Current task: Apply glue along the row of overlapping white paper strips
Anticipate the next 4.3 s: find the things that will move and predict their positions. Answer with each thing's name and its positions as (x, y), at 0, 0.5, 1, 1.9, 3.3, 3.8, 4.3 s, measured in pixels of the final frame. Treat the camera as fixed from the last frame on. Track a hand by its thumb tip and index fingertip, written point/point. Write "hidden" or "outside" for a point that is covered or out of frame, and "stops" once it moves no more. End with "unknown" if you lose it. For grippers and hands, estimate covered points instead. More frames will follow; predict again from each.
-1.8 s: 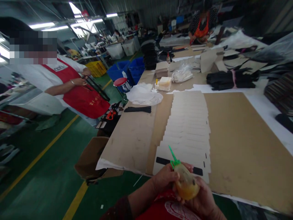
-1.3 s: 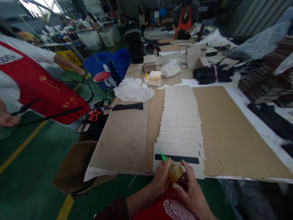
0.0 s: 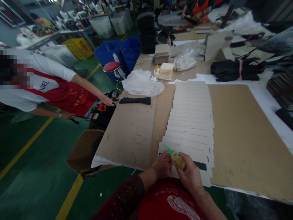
amber glue squeeze bottle with green nozzle: (178, 161) (172, 157) (171, 156) (173, 157) (189, 160) (203, 164) (219, 169)
right hand: (177, 163)/(178, 155) (173, 158)/(172, 153) (172, 156)/(170, 153) (175, 157)/(172, 153) (190, 160)/(188, 155) (202, 163)/(203, 160) (216, 169)/(220, 165)

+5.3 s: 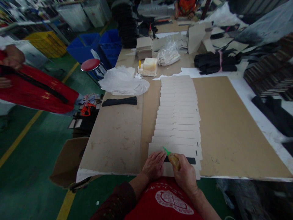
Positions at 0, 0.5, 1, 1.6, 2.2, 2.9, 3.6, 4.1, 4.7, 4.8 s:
amber glue squeeze bottle with green nozzle: (174, 161) (198, 159) (209, 157) (206, 156) (201, 156) (188, 154) (171, 151) (163, 149) (183, 152) (187, 154)
right hand: (176, 162)/(173, 157) (197, 158)/(201, 156) (207, 155)/(212, 153) (203, 154)/(209, 152) (198, 154)/(203, 151) (185, 153)/(189, 149) (171, 151)/(172, 146) (163, 150)/(163, 146) (180, 153)/(183, 148) (185, 153)/(189, 149)

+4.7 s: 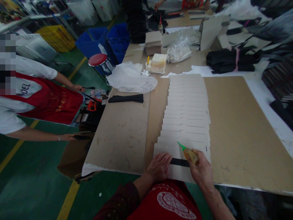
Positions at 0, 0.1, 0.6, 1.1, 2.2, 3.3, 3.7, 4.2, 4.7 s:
amber glue squeeze bottle with green nozzle: (190, 156) (196, 158) (219, 161) (220, 153) (215, 152) (190, 146) (175, 143) (174, 143) (197, 148)
right hand: (188, 156)/(191, 151) (193, 157)/(197, 153) (217, 159)/(222, 157) (217, 151)/(224, 150) (212, 149)/(217, 149) (187, 145)/(191, 142) (173, 143)/(175, 139) (173, 143)/(174, 139) (194, 146)/(199, 144)

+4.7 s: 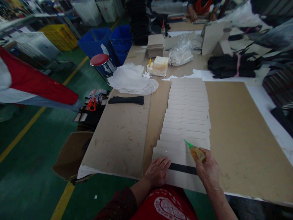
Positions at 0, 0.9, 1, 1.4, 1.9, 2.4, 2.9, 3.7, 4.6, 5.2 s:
amber glue squeeze bottle with green nozzle: (197, 154) (189, 147) (184, 144) (177, 140) (180, 139) (185, 141) (195, 143) (198, 144) (210, 147) (212, 148)
left hand: (168, 173)/(171, 163) (166, 172)/(171, 163) (162, 162)/(167, 155) (155, 134)/(160, 130) (157, 137)/(164, 133) stops
right hand: (194, 152)/(199, 149) (187, 145)/(191, 143) (183, 142)/(186, 140) (175, 139)/(177, 136) (179, 139)/(180, 136) (184, 140)/(185, 138) (193, 142)/(194, 140) (196, 143)/(198, 140) (207, 145)/(210, 144) (209, 145)/(212, 145)

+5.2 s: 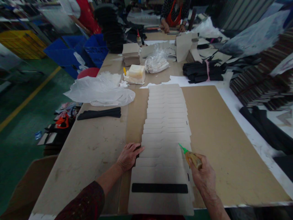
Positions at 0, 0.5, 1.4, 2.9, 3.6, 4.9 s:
amber glue squeeze bottle with green nozzle: (193, 160) (200, 153) (190, 149) (166, 147) (162, 148) (155, 141)
right hand: (190, 158)/(193, 156) (197, 151)/(201, 150) (187, 147)/(191, 145) (162, 147)/(167, 144) (158, 147)/(163, 143) (152, 140)/(156, 137)

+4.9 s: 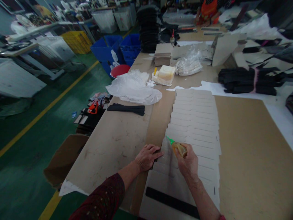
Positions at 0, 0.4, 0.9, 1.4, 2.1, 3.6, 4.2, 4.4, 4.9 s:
amber glue squeeze bottle with green nozzle: (179, 149) (180, 149) (190, 153) (193, 153) (205, 155) (227, 162) (218, 161) (232, 160) (227, 156)
right hand: (176, 148)/(179, 145) (178, 149)/(181, 146) (186, 151)/(190, 149) (192, 152)/(195, 151) (202, 152)/(206, 152) (224, 159)/(228, 159) (216, 158)/(221, 158) (228, 157)/(233, 158) (224, 153)/(229, 154)

